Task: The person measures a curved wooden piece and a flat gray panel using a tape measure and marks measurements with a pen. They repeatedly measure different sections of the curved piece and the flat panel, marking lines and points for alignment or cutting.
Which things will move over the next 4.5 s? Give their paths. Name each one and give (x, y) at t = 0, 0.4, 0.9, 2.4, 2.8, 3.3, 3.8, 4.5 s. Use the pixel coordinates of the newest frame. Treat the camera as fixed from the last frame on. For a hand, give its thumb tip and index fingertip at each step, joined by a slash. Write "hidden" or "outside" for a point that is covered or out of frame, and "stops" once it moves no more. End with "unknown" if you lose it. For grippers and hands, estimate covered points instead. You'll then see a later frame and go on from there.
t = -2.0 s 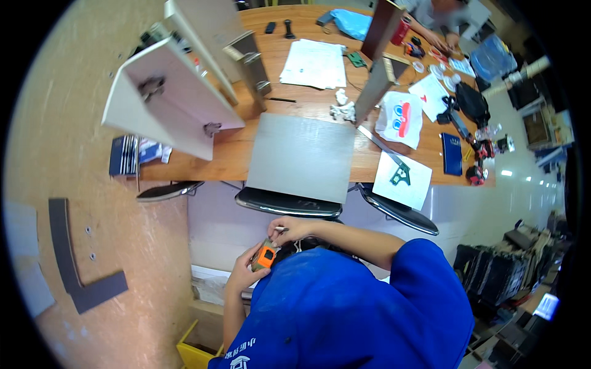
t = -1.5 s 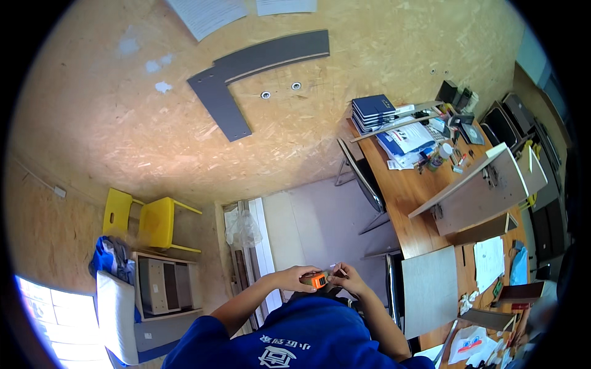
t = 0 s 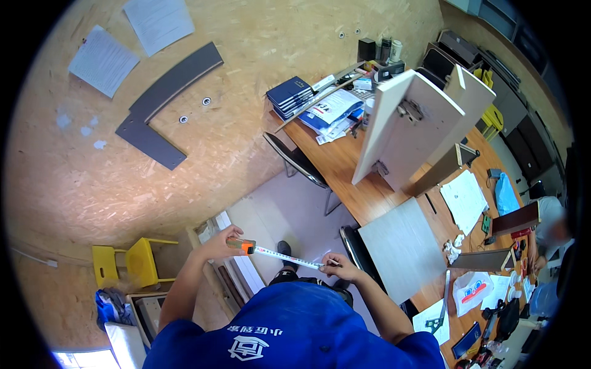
orange tape measure: (243, 245) (202, 193) (227, 183) (212, 117) (233, 114) (245, 122) (242, 134) (175, 137)
white pen with black cap: (332, 262) (283, 232) (255, 127) (254, 93) (252, 101) (256, 110) (254, 119) (230, 102)
left hand: (245, 256)/(244, 237) (203, 200)/(202, 182) (231, 200)/(232, 179) (216, 129)/(213, 113) (239, 123)/(227, 108) (252, 135)/(241, 116) (247, 146)/(240, 127) (176, 159)/(171, 143)
right hand: (320, 269)/(324, 266) (269, 236)/(272, 236) (246, 135)/(246, 129) (244, 102)/(251, 95) (241, 108)/(244, 101) (248, 116)/(247, 110) (249, 125)/(249, 120) (221, 105)/(224, 102)

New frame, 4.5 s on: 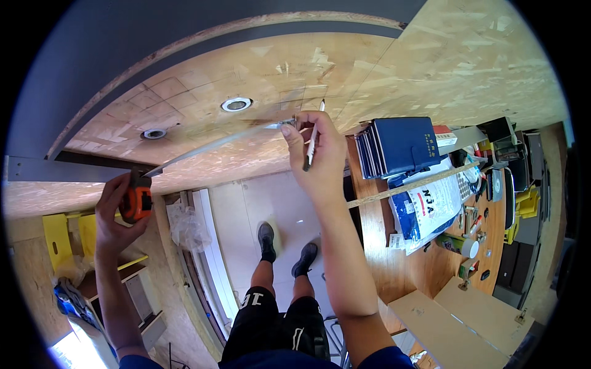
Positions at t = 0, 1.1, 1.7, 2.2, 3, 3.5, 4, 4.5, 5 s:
orange tape measure: (136, 198) (137, 194) (119, 193) (115, 190) (189, 260) (283, 221) (288, 199) (282, 178) (281, 172)
white pen with black cap: (314, 137) (299, 143) (298, 144) (310, 138) (389, 202) (376, 128) (357, 125) (352, 104) (336, 101)
left hand: (142, 216)/(129, 175) (144, 215)/(132, 172) (125, 215)/(115, 174) (122, 207)/(112, 169) (201, 270)/(191, 225) (297, 225)/(287, 195) (299, 186)/(299, 180) (288, 164)/(289, 162) (283, 157)/(285, 156)
right hand: (286, 128)/(298, 124) (276, 116)/(294, 132) (276, 117)/(295, 134) (285, 112)/(305, 126) (333, 163)/(375, 187) (327, 90)/(361, 115) (308, 73)/(351, 103) (304, 43)/(354, 77) (290, 63)/(328, 80)

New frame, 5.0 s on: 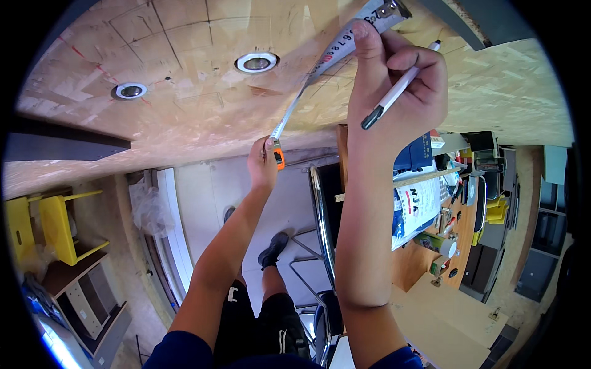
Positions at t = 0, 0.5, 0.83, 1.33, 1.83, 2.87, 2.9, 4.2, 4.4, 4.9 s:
orange tape measure: (277, 157) (284, 146) (290, 147) (290, 147) (290, 146) (291, 147) (291, 147) (300, 150) stops
white pen with black cap: (399, 88) (389, 75) (364, 78) (367, 72) (363, 76) (366, 76) (367, 76) (373, 62) (375, 61) (390, 75)
left hand: (269, 139)/(270, 138) (272, 125)/(275, 127) (268, 126)/(270, 127) (261, 126)/(265, 126) (265, 126)/(268, 126) (268, 126)/(270, 127) (268, 126)/(270, 127) (262, 121)/(266, 122) stops
right hand: (354, 28)/(393, 63) (357, 16)/(392, 39) (356, 14)/(395, 37) (367, 14)/(396, 32) (376, 11)/(398, 29) (382, 6)/(405, 37) (382, 6)/(405, 37) (392, 2)/(417, 32) (362, 7)/(389, 38) (403, 25)/(431, 59)

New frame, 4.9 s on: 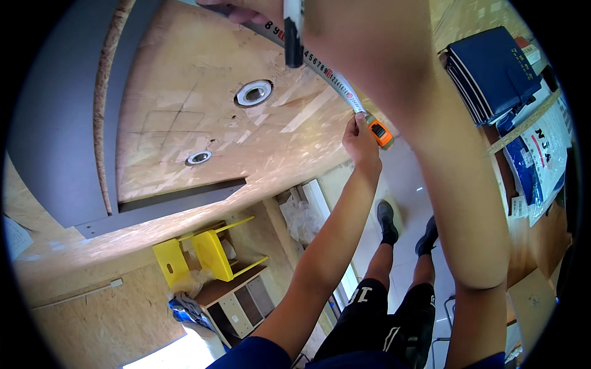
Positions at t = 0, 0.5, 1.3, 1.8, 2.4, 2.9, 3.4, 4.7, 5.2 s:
orange tape measure: (379, 132) (382, 134) (379, 138) (377, 140) (377, 169) (374, 202) (393, 227) (395, 166) (400, 159)
white pen with black cap: (294, 30) (284, 28) (346, 69) (400, 161) (388, 179) (385, 213) (398, 236) (390, 177) (388, 169)
left hand: (358, 114)/(365, 113) (354, 114)/(361, 114) (355, 113)/(362, 112) (353, 122)/(364, 125) (362, 157)/(368, 155) (358, 186)/(359, 183) (320, 191)/(323, 190) (251, 61)/(263, 74) (218, 35)/(226, 56)
right hand: outside outside (318, 55)/(341, 46) (377, 165)/(392, 136) (378, 184)/(384, 154) (374, 214)/(384, 186) (388, 238)/(396, 213) (380, 171)/(386, 150) (378, 162)/(385, 141)

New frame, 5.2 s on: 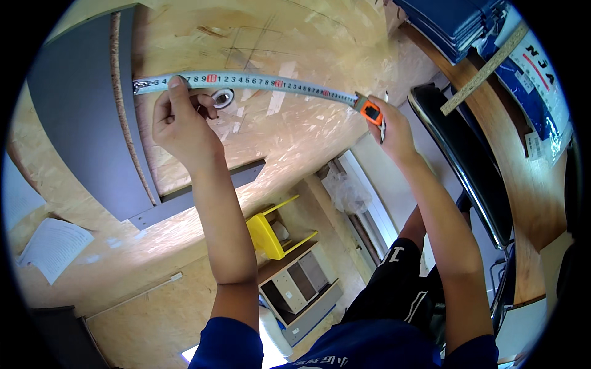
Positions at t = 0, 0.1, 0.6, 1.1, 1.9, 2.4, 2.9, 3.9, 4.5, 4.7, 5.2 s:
orange tape measure: (370, 112) (370, 105) (362, 96) (362, 96) (361, 94) (398, 189) (402, 258) (440, 368) (515, 299) (514, 291) (503, 328)
white pen with black cap: (383, 125) (381, 116) (370, 105) (376, 108) (370, 112) (408, 205) (412, 274) outside (450, 350) (454, 355) (476, 364)
left hand: (175, 79)/(188, 86) (174, 76)/(184, 82) (169, 74)/(173, 82) (154, 77)/(163, 83) (148, 79)/(158, 87) (241, 180)/(223, 168) (383, 235)/(383, 227) (453, 366)/(452, 357) (521, 308)/(523, 289) (523, 296)/(523, 278) (510, 333)/(513, 316)
right hand: (372, 120)/(372, 99) (370, 113)/(371, 93) (362, 105)/(361, 84) (366, 106)/(366, 87) (363, 108)/(361, 88) (398, 197)/(401, 179) (401, 268)/(412, 244) outside (450, 351)/(451, 342) (455, 357)/(452, 348) (462, 367)/(458, 363)

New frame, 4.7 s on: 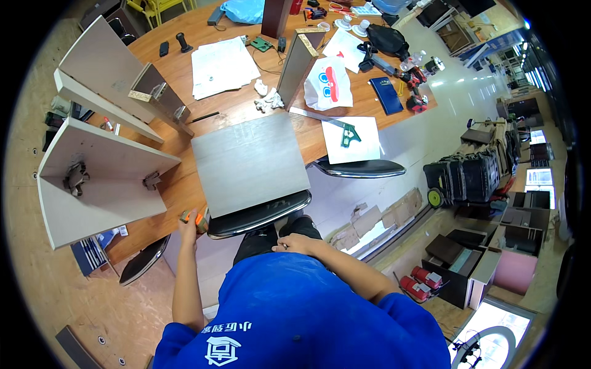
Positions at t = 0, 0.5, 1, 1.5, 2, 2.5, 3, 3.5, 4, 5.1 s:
orange tape measure: (196, 220) (227, 211) (308, 177) (308, 174) (295, 191) (318, 199) (318, 189) (313, 184) (309, 185) (307, 191)
white pen with black cap: (284, 245) (299, 205) (315, 161) (312, 150) (303, 138) (313, 129) (307, 137) (299, 129) (293, 130) (290, 127)
left hand: (194, 209)/(191, 212) (229, 200)/(222, 202) (320, 180)/(300, 175) (314, 175)/(308, 174) (293, 185)/(297, 188) (312, 195)/(316, 201) (306, 181)/(311, 189) (302, 175)/(308, 182) (298, 175)/(306, 186) (298, 179)/(305, 193)
right hand: (272, 250)/(281, 249) (296, 228)/(302, 230) (307, 169)/(305, 168) (305, 156)/(308, 153) (290, 145)/(289, 140) (300, 127)/(302, 123) (296, 138)/(297, 135) (290, 133)/(291, 125) (289, 134)/(286, 128) (287, 131)/(285, 126)

